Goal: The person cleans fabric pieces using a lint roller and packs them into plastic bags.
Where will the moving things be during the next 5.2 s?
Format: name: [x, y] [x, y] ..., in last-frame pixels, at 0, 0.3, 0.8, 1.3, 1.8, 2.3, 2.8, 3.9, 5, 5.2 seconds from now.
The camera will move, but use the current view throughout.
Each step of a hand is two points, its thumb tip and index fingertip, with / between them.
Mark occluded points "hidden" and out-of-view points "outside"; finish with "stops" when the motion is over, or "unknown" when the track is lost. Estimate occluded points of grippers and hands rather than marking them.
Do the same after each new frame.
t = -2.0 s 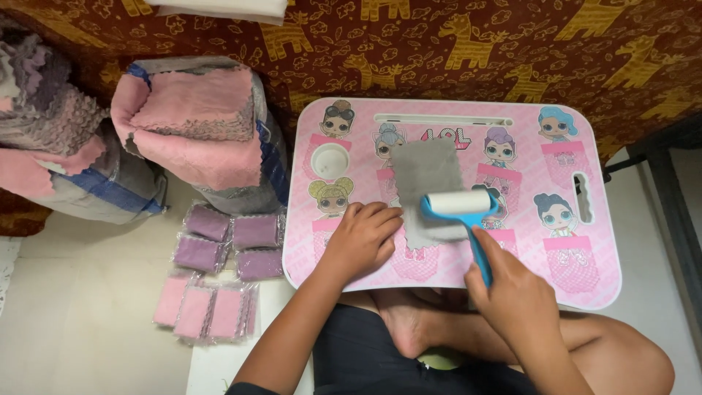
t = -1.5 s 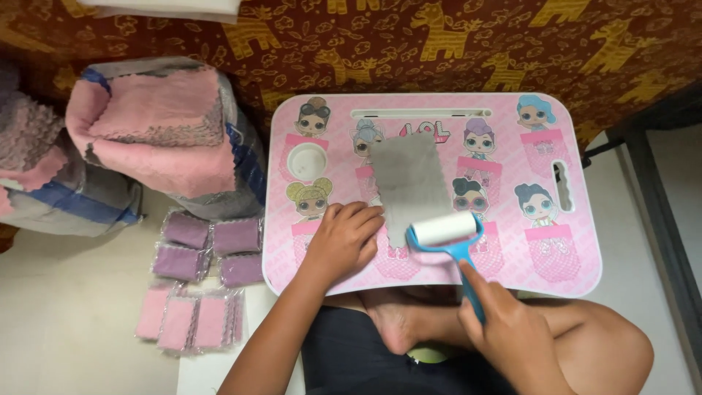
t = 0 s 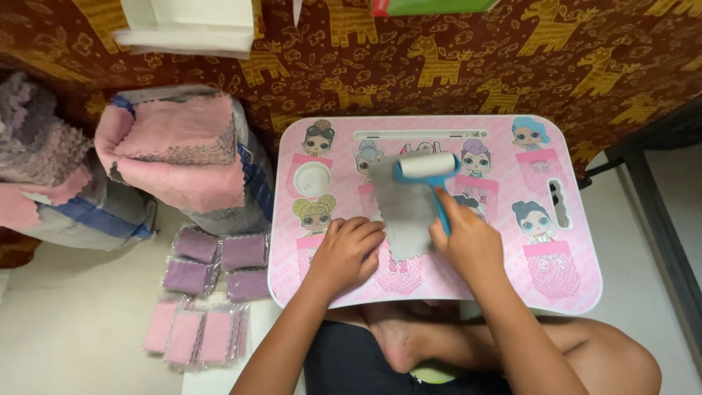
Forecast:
blue lint roller: [432, 180] [430, 171] [485, 261] [445, 214] [409, 200] [416, 169] [432, 224] [499, 176] stops
pink and grey fabric piece: [406, 208] [406, 208] [406, 208] [406, 208] [406, 208] [406, 208] [406, 208] [408, 202] [418, 197] [418, 191]
left hand: [379, 250]/[386, 238] [379, 249]/[386, 237] [374, 252]/[381, 232] [377, 252]/[384, 236] [379, 249]/[388, 240] [378, 248]/[387, 239] [376, 253]/[383, 228] [390, 261]/[384, 252] [390, 184]/[393, 182] [386, 181]/[391, 175]
right hand: [439, 223]/[438, 191] [439, 211]/[435, 181] [508, 327]/[510, 284] [458, 263]/[458, 224] [422, 245]/[417, 211] [425, 212]/[425, 178] [444, 275]/[445, 237] [444, 250]/[441, 247] [452, 183]/[449, 173] [448, 176]/[446, 167]

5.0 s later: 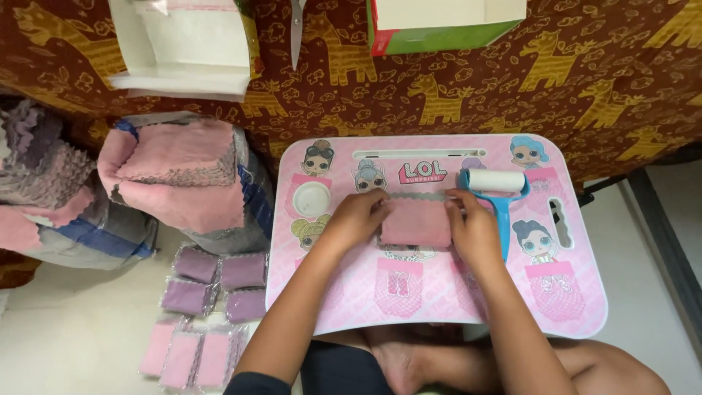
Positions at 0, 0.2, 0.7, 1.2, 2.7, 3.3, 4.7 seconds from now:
blue lint roller: [498, 197] [498, 197] [498, 197] [495, 197] [427, 271] [432, 210] [443, 242]
pink and grey fabric piece: [416, 221] [415, 214] [412, 210] [412, 212] [401, 219] stops
left hand: [388, 208]/[391, 205] [385, 204]/[389, 198] [384, 203]/[388, 191] [381, 206]/[393, 202] [380, 206]/[395, 202] [382, 209]/[395, 202] [381, 246]/[391, 234]
right hand: [450, 206]/[447, 195] [446, 199]/[444, 190] [443, 198]/[443, 185] [477, 223]/[508, 199] [436, 312]/[431, 274] [438, 239]/[435, 212] [448, 281]/[446, 247]

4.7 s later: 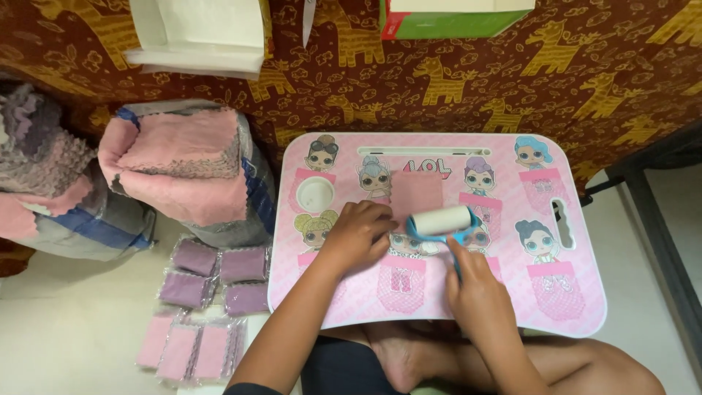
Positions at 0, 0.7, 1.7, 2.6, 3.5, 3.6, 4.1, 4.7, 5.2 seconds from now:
blue lint roller: [448, 235] [495, 205] [503, 202] [503, 202] [480, 197] [465, 201] [456, 206] [419, 211] [473, 219]
pink and grey fabric piece: [417, 197] [417, 197] [415, 218] [412, 200] [408, 209] [403, 210] [400, 207] [409, 214] [413, 213]
left hand: [386, 238]/[396, 227] [389, 246]/[392, 229] [392, 242]/[398, 228] [390, 196]/[389, 180] [388, 209]/[397, 203] [387, 210]/[396, 202] [388, 208]/[393, 202] [382, 208]/[391, 201] [389, 219]/[390, 193]
right hand: [452, 274]/[451, 240] [489, 234]/[508, 207] [436, 240]/[430, 225] [431, 194]/[438, 185] [501, 212]/[501, 194] [486, 211]/[482, 195] [478, 213]/[472, 200] [434, 218]/[434, 204] [489, 233]/[492, 213]

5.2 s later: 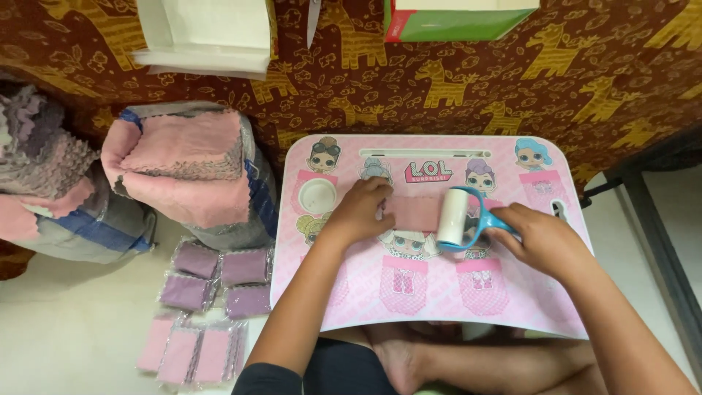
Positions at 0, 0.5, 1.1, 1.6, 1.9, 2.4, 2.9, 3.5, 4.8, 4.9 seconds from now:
blue lint roller: [474, 219] [509, 236] [464, 221] [458, 222] [421, 217] [504, 202] [500, 186] [610, 73] [458, 6] [458, 6]
left hand: [390, 219]/[392, 193] [394, 214]/[407, 185] [388, 260]/[395, 232] [389, 256]/[390, 239] [384, 248]/[387, 245] [381, 242]/[391, 219] [379, 240]/[394, 225] [376, 254]/[389, 234] [378, 245]/[391, 226] [379, 244]/[390, 228]
right hand: [490, 234]/[494, 214] [529, 256]/[531, 238] [483, 235]/[481, 215] [476, 231]/[471, 216] [439, 224]/[437, 209] [526, 231]/[530, 207] [492, 221]/[513, 196] [599, 145]/[651, 96] [335, 112]/[321, 80] [289, 80]/[277, 47]

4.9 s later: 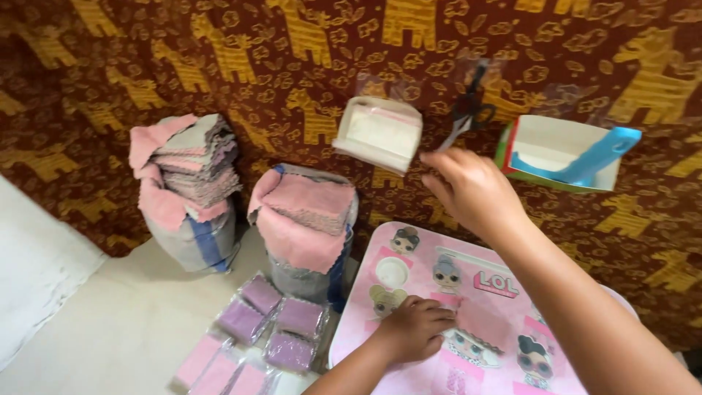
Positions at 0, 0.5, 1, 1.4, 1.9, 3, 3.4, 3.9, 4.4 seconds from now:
pink and grey fabric piece: [482, 324] [482, 324] [482, 324] [482, 324] [482, 324] [482, 324] [478, 322] [491, 335] [541, 345]
clear plastic bag: hidden hidden [375, 133] [375, 133] [374, 131] [422, 350] [420, 352] [421, 345] [458, 347]
left hand: [440, 336]/[454, 324] [439, 338]/[455, 325] [438, 337]/[453, 326] [437, 337]/[452, 327] [440, 340]/[456, 332] [427, 331]/[428, 313] [421, 328]/[431, 308] [422, 322]/[431, 318] [462, 338]/[471, 341]
right hand: [428, 180]/[428, 158] [390, 162]/[382, 149] [389, 149]/[391, 152] [380, 149]/[388, 149] [413, 125]/[408, 121] [434, 364]/[438, 348] [487, 333]/[492, 321] [503, 352]/[524, 332] [548, 341]/[581, 320]

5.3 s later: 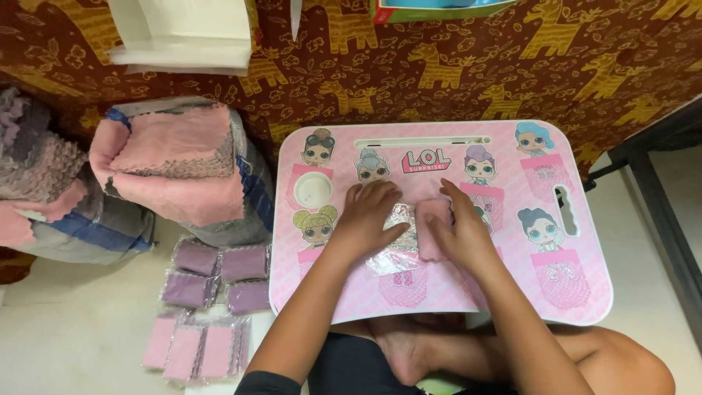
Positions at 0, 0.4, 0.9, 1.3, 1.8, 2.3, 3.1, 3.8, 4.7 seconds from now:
pink and grey fabric piece: [433, 228] [435, 233] [427, 229] [427, 236] [428, 227] [428, 223] [421, 222] [426, 210] [425, 233]
clear plastic bag: [394, 241] [395, 243] [390, 253] [391, 247] [407, 250] [412, 238] [416, 229] [427, 207] [424, 222]
left hand: [407, 227]/[401, 197] [408, 228]/[406, 202] [407, 222]/[409, 195] [410, 225]/[408, 196] [405, 242]/[419, 227] [415, 234]/[427, 217] [414, 221]/[426, 208] [403, 198]/[417, 190] [403, 216]/[409, 206]
right hand: [431, 221]/[443, 181] [437, 217]/[449, 186] [421, 221]/[431, 184] [429, 226]/[432, 187] [429, 233]/[426, 181] [438, 218]/[431, 179] [437, 218]/[418, 186] [461, 205]/[459, 192] [448, 216]/[449, 193]

